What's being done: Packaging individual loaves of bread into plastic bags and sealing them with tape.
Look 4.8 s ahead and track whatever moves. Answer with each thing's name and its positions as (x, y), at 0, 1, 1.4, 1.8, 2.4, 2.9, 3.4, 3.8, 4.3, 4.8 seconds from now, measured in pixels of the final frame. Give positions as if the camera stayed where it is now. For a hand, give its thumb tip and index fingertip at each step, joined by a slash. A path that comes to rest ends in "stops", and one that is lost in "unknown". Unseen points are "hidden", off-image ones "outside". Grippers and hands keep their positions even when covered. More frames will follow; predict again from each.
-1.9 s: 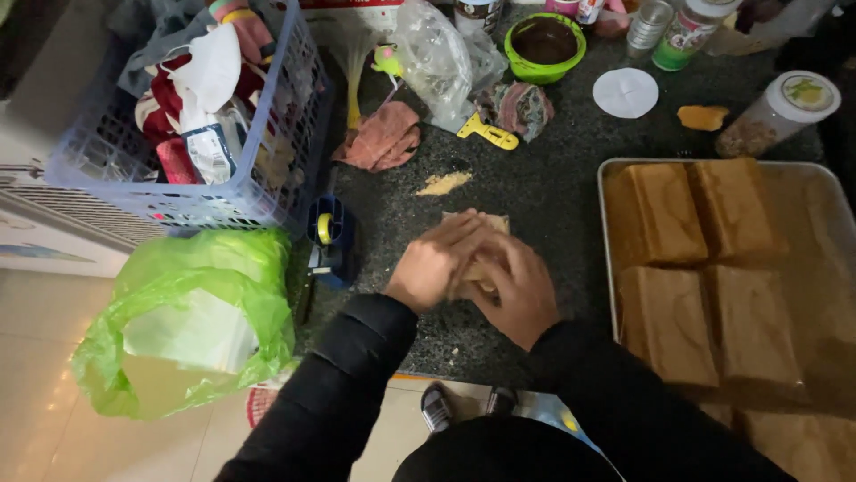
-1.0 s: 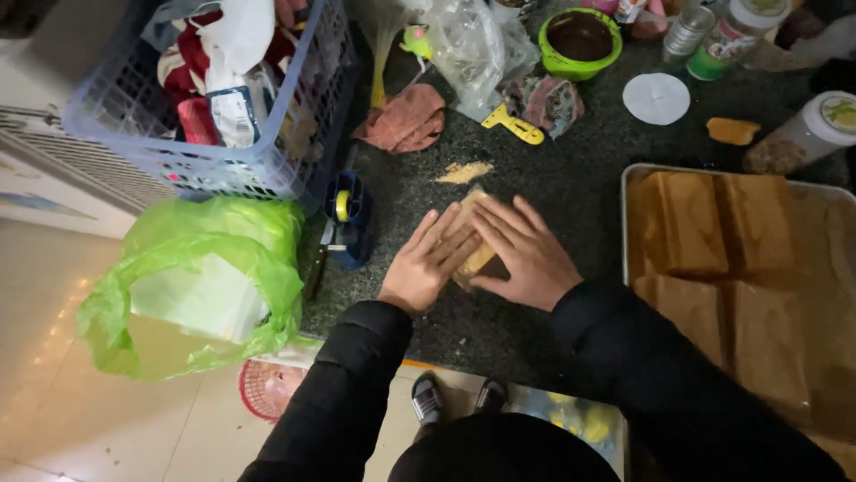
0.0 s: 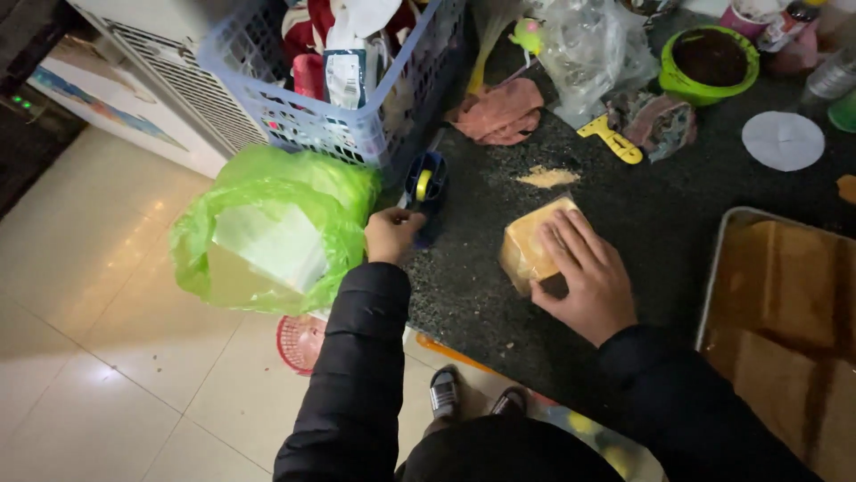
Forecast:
bread loaf in clear wrap: (539, 245) (535, 247) (537, 245) (537, 238) (536, 240) (536, 240) (536, 239) (572, 241) (821, 300) outside
left hand: (422, 215)/(413, 216) (408, 243)/(410, 250) (399, 246)/(396, 249) (529, 250)/(530, 262) (531, 243)/(518, 261) (513, 252)/(514, 265) (514, 257)/(513, 263) (534, 253)/(501, 224) (653, 295)/(656, 245) (626, 289)/(623, 270)
right hand: (536, 282)/(540, 229) (532, 283)/(537, 231) (532, 280)/(537, 230) (527, 281)/(536, 236) (526, 280)/(534, 229) (528, 279)/(529, 239) (526, 284)/(521, 244) (523, 280)/(620, 248) outside/(845, 266) outside

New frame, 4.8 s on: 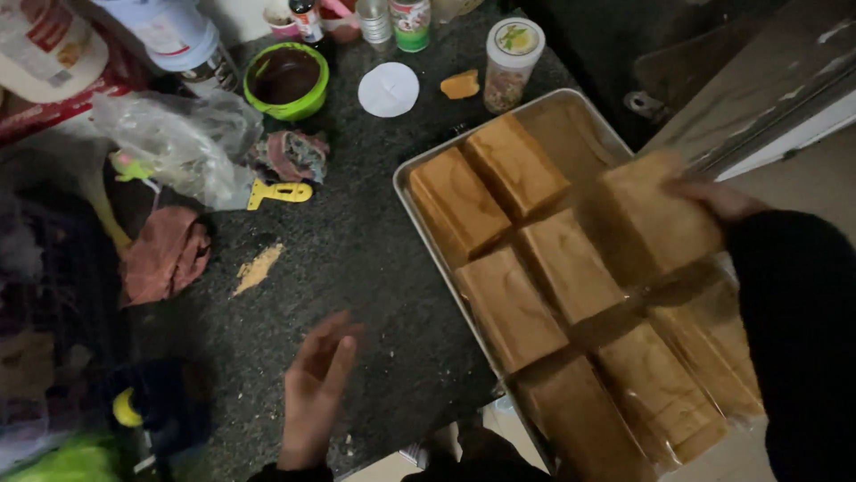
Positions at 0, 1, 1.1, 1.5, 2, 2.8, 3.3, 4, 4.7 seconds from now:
bread loaf in clear wrap: (658, 214) (630, 234) stops
golden bread loaf: (459, 201) (463, 199) (461, 202) (383, 210) (342, 349) (333, 332) (323, 348) stops
left hand: (351, 342)/(348, 317) (446, 167)/(430, 149) (449, 170)/(433, 156) (357, 223)/(339, 177) (269, 373)/(282, 375) (327, 386)/(313, 363) (229, 460)/(197, 426) outside outside
right hand: (662, 178)/(667, 185) (503, 161)/(489, 208) (499, 160)/(480, 208) (469, 182)/(459, 213) (377, 320)/(372, 291) (375, 323)/(381, 300) outside/(159, 477) outside outside

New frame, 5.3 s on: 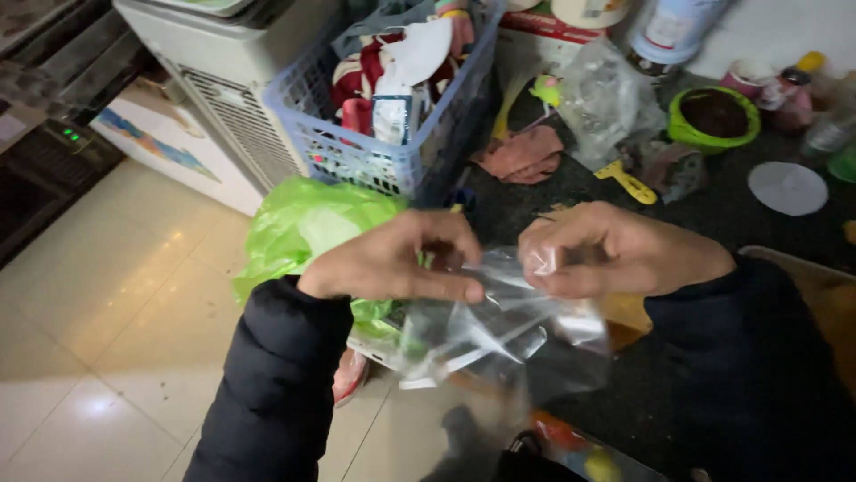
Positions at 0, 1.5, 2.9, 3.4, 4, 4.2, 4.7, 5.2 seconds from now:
golden bread loaf: (618, 316) (618, 316) (611, 306) (612, 305) (608, 303) (602, 308) (541, 392) (545, 378)
clear plastic bag: (502, 321) (606, 413) (630, 307) (612, 302) (609, 299) (602, 306) (542, 393) (532, 393)
left hand: (474, 300)/(473, 269) (578, 311)/(578, 310) (558, 286)/(568, 279) (559, 294)/(573, 286) (557, 294)/(566, 280) (556, 310)/(561, 295) (478, 391)/(486, 398) (500, 306)/(508, 305)
right hand: (539, 283)/(578, 292) (670, 325)/(671, 365) (706, 319)/(687, 297) (675, 310)/(650, 292) (661, 301)/(631, 293) (640, 314)/(619, 305) (582, 363)/(553, 348) (586, 302)/(584, 301)

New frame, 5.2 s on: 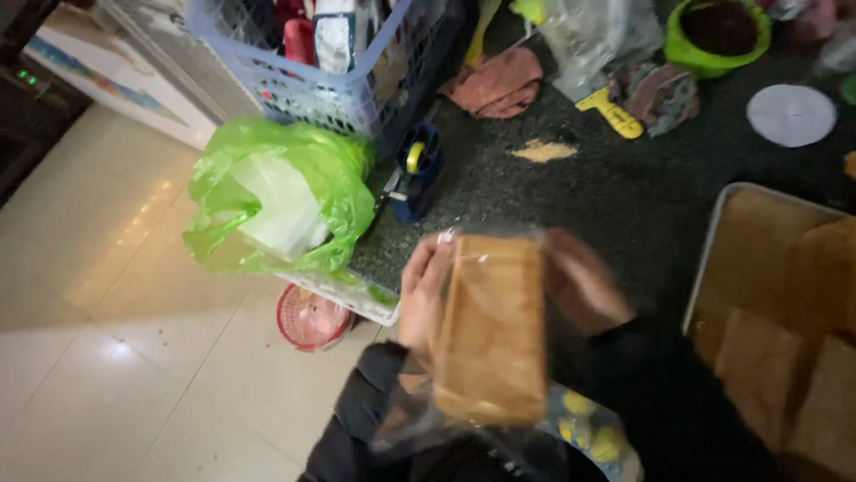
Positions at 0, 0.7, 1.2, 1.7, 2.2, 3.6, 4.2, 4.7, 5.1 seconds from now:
golden bread loaf: (492, 328) (586, 224) (586, 224) (586, 224) (586, 224) (581, 209) (590, 214) (592, 222) (590, 225)
clear plastic bag: (484, 341) (578, 217) (589, 209) (591, 211) (580, 217) (582, 199) (586, 204) (577, 224) (578, 228)
left hand: (448, 254)/(457, 253) (537, 187)/(537, 190) (524, 140)/(512, 126) (569, 178)/(577, 133) (540, 158)/(540, 143) (578, 265)/(586, 235) (565, 239)/(584, 214) (602, 206)/(606, 189) (598, 219)/(612, 206)
right hand: (543, 248)/(541, 247) (635, 241)/(642, 233) (684, 172)/(727, 133) (658, 203)/(659, 157) (666, 208)/(681, 177) (591, 233)/(599, 220) (571, 265)/(574, 237) (556, 247)/(567, 227) (543, 259)/(568, 227)

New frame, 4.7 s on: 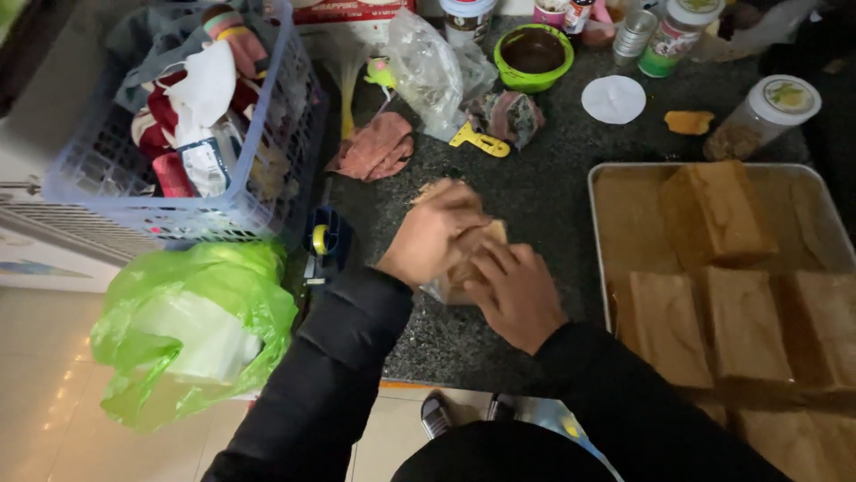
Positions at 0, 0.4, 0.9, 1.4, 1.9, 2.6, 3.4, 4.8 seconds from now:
golden bread loaf: (475, 257) (477, 258) (474, 254) (463, 250) (449, 250) (447, 255) (443, 256) (453, 248)
clear plastic bag: (472, 257) (476, 259) (475, 255) (465, 250) (452, 249) (451, 253) (447, 255) (454, 248)
left hand: (488, 233)/(485, 218) (490, 245)/(498, 229) (478, 268)/(493, 250) (444, 274)/(463, 249) (415, 272)/(418, 251) (333, 265)/(328, 268) (322, 296)/(331, 306) (447, 248)/(445, 270)
right hand: (466, 281)/(470, 259) (463, 293)/(472, 258) (466, 281)/(492, 264) (452, 305)/(463, 253) (454, 289)/(444, 235) stops

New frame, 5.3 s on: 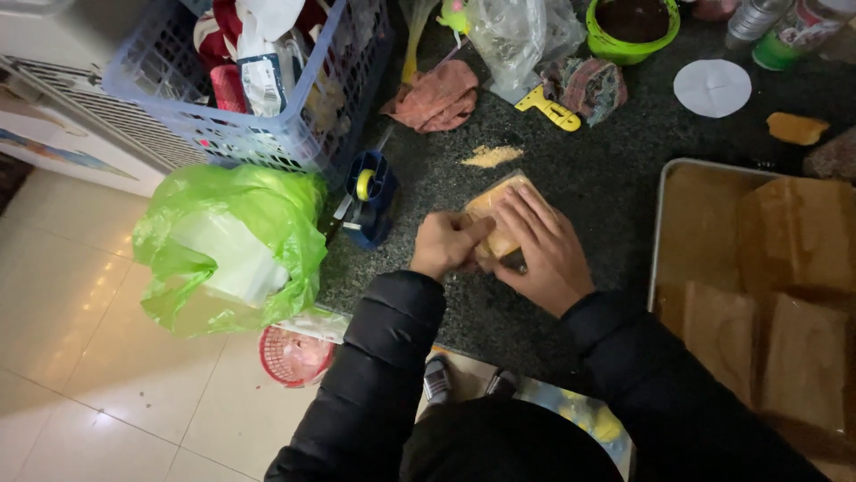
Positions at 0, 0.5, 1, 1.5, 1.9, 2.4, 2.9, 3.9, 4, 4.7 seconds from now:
golden bread loaf: (503, 218) (501, 218) (507, 220) (532, 212) (738, 189) (724, 217) stops
golden bread loaf: (796, 236) (796, 236) (796, 236) (796, 236) (796, 236) (796, 236) (772, 244) (588, 220) (545, 233) (507, 232)
clear plastic bag: (503, 218) (501, 218) (507, 220) (532, 212) (738, 189) (724, 217) stops
left hand: (491, 224)/(479, 244) (472, 236)/(477, 244) (482, 235)/(468, 232) (505, 234)/(492, 212) (520, 228)/(518, 245) (546, 226)/(545, 238) (796, 175)/(789, 162) (580, 161)/(562, 161) (526, 177)/(508, 192) (508, 252)/(487, 217)
right hand: (492, 259)/(492, 205) (491, 258)/(484, 217) (496, 268)/(504, 212) (511, 240)/(585, 195) (762, 174)/(748, 181) (754, 185)/(735, 202) (822, 264)/(795, 257) (717, 196)/(707, 206) (632, 197)/(633, 199) (566, 228)/(569, 231)

